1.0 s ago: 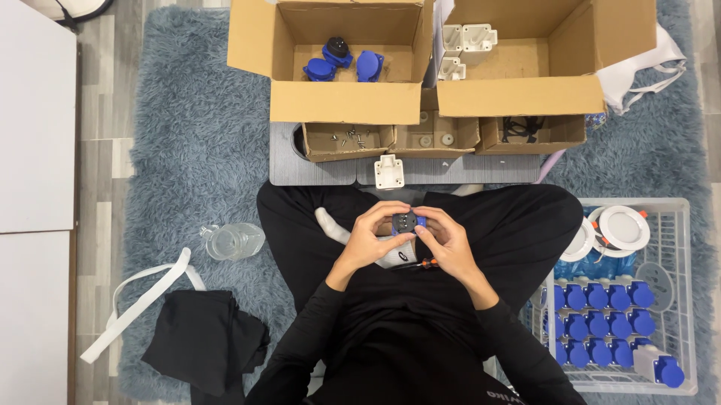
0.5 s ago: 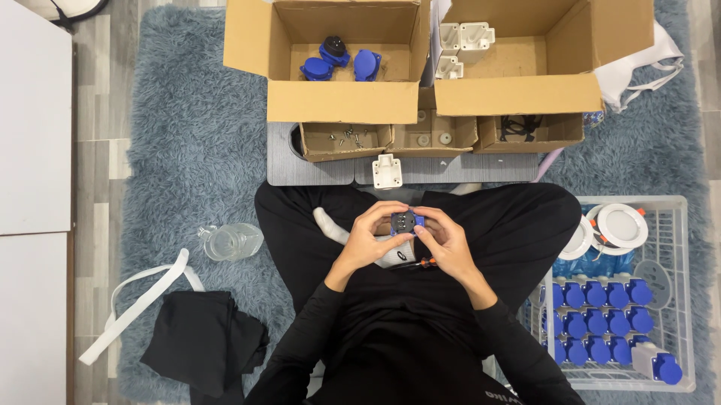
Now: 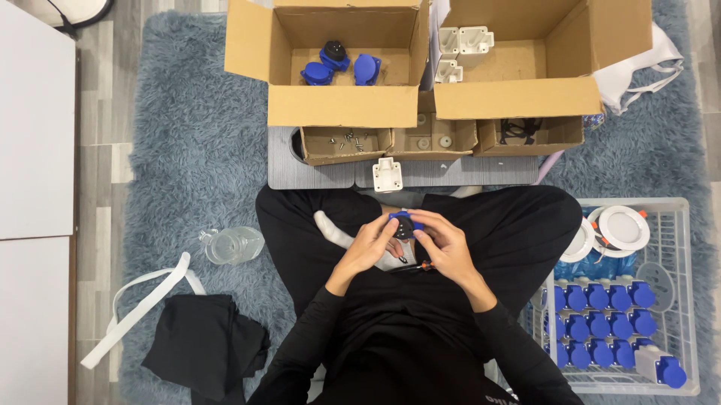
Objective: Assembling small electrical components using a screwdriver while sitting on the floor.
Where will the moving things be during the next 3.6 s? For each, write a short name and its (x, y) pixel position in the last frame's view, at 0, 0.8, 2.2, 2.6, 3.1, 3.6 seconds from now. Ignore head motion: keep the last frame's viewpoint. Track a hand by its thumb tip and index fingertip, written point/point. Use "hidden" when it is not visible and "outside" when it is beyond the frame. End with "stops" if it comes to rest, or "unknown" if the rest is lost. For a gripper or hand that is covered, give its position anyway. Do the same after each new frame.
left hand: (396, 219)/(407, 220) (410, 241)/(407, 211) (404, 226)/(406, 209) (413, 241)/(409, 213) (412, 244)/(405, 209) (403, 228)/(406, 210)

